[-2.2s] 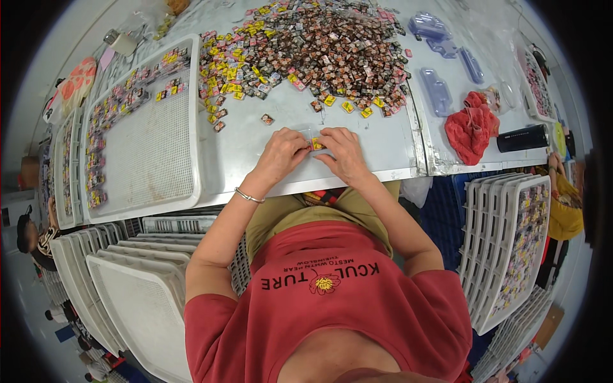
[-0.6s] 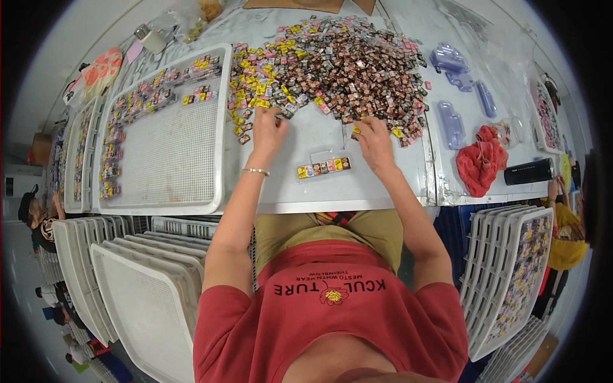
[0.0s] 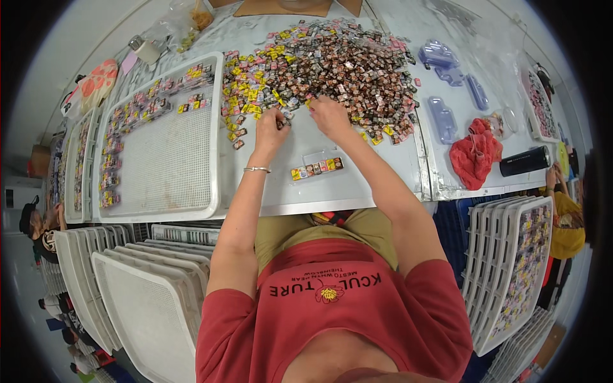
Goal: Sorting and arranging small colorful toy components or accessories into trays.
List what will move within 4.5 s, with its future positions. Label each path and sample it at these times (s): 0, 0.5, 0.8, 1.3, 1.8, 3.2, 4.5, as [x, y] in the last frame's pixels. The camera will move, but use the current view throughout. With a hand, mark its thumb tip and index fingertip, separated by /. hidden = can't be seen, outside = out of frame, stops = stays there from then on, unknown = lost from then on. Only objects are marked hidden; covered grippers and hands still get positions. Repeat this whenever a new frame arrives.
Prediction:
small dark toy packet: [281, 124] [296, 138] [304, 145] [304, 156] [306, 160] hidden hidden
small pink toy packet: hidden [318, 134] [317, 143] [316, 158] stops
small dark toy packet: hidden hidden hidden hidden hidden [325, 142] [323, 156]
left hand: [286, 128]/[280, 123] [291, 139]/[289, 139] [298, 147]/[299, 147] [308, 160]/[308, 149] [307, 165]/[306, 156] [320, 150]/[319, 145] [304, 159]/[303, 154]
right hand: [313, 112]/[313, 108] [317, 138]/[319, 134] [320, 147]/[321, 144] [330, 146]/[328, 141] [320, 153]/[321, 149] [331, 141]/[329, 135] [329, 162]/[325, 156]

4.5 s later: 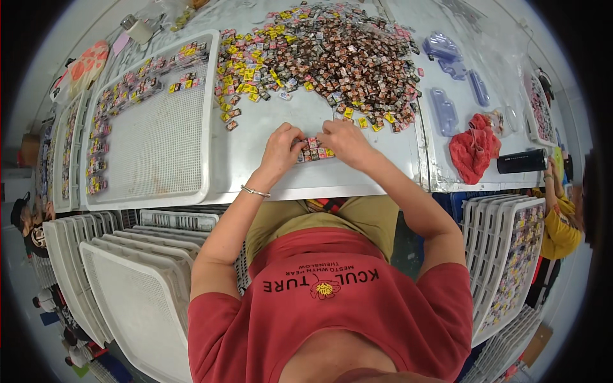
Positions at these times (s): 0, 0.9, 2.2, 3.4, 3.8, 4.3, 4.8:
clear blister tray: [314, 151] [316, 151] [189, 82] stops
clear blister tray: hidden hidden hidden hidden hidden [443, 112] [464, 107]
stack of bluish blister trays: [444, 112] [444, 112] [444, 112] [450, 107] [443, 108] [442, 111] [457, 111]
left hand: [301, 143]/[300, 138] [283, 154]/[282, 155] [169, 89]/[164, 94] [244, 121]/[245, 114] [268, 151]/[272, 144] stops
right hand: [327, 147]/[323, 140] [345, 141]/[343, 143] [310, 139]/[306, 139] [447, 121]/[450, 123] [443, 124]/[449, 123] [447, 116]/[452, 125] [462, 113]/[464, 117]

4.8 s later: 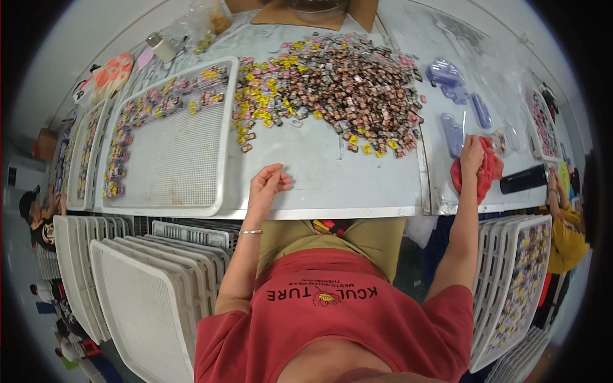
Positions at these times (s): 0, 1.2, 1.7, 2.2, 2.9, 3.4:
clear blister tray: [464, 129] [325, 172] [325, 172] [312, 175] [321, 172] [320, 172]
small dark toy packet: hidden [335, 129] [305, 137] [299, 175] hidden hidden
small brown toy packet: hidden hidden [345, 159] [307, 175] [312, 172] [313, 174]
left hand: [279, 172]/[284, 165] [338, 130]/[334, 127] [301, 143]/[303, 129] [299, 182]/[296, 175] [313, 175]/[308, 167] [310, 179]/[312, 171]
right hand: [463, 136]/[466, 139] [349, 153]/[349, 145] [345, 159]/[347, 154] [311, 177]/[311, 173] [331, 139]/[334, 134] [329, 133]/[324, 124]

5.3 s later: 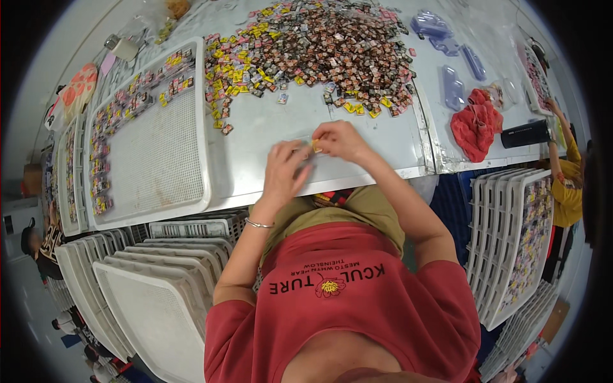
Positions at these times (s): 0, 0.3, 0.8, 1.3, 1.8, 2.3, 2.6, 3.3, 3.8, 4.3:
small yellow toy packet: hidden hidden [356, 109] [357, 116] [359, 116] [360, 115] [321, 154] [324, 155] [325, 156] hidden
small pink toy packet: hidden hidden hidden hidden hidden [258, 76] [275, 146] [302, 145] hidden hidden
left hand: [301, 163]/[301, 147] [303, 168]/[305, 157] [266, 117]/[266, 108] [257, 82]/[252, 80] [247, 47]/[247, 43] [264, 77]/[264, 78] [275, 150]/[276, 147] [298, 151]/[298, 146] [310, 156]/[307, 151] [308, 164]/[307, 152]
right hand: [315, 141]/[314, 137] [314, 148]/[314, 147] [355, 113]/[352, 99] [356, 119]/[356, 111] [357, 123]/[357, 115] [353, 121]/[356, 116] [319, 150]/[320, 146] [308, 141]/[303, 137] [331, 151]/[325, 149] [316, 149]/[317, 146]

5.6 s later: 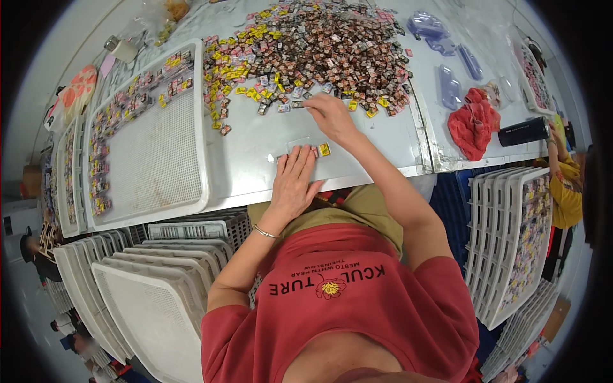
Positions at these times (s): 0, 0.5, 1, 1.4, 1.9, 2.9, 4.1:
small black toy packet: [297, 103] [297, 103] [301, 105] [331, 138] [323, 150] stops
left hand: [317, 180]/[313, 154] [245, 171]/[246, 161] [246, 173]/[246, 163] [322, 172]/[328, 155] [318, 172]/[319, 155] [323, 175]/[323, 151] [289, 143]/[287, 138]
right hand: [312, 111]/[303, 106] [308, 104]/[300, 95] [306, 106]/[299, 100] [332, 136]/[332, 132] [326, 149]/[325, 146] [323, 104]/[316, 98] [300, 117]/[300, 112]

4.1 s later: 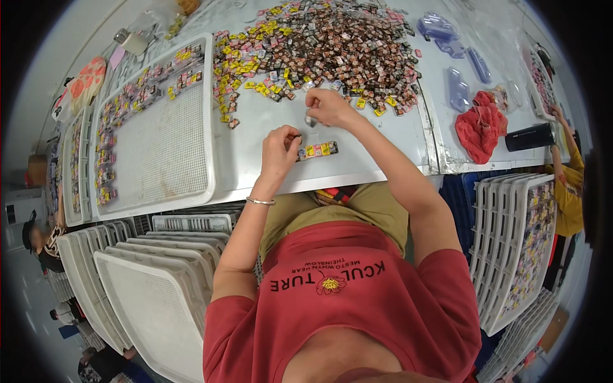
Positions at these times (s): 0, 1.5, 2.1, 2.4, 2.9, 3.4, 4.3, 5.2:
clear blister tray: [312, 150] [313, 152] [314, 154] [309, 153] [311, 154] [309, 152] [317, 151] [279, 105]
left hand: [298, 138]/[296, 134] [305, 146]/[304, 139] [315, 155]/[314, 140] [282, 150]/[284, 134] [318, 164]/[312, 141] [264, 143]/[264, 129] [316, 166]/[309, 134] [251, 110]/[254, 101]
right hand: [310, 114]/[310, 108] [322, 131]/[317, 125] [313, 88]/[308, 87] [322, 89]/[317, 88] [280, 78]/[275, 76] [269, 89]/[269, 81] [337, 123]/[335, 119] [308, 94]/[311, 98]

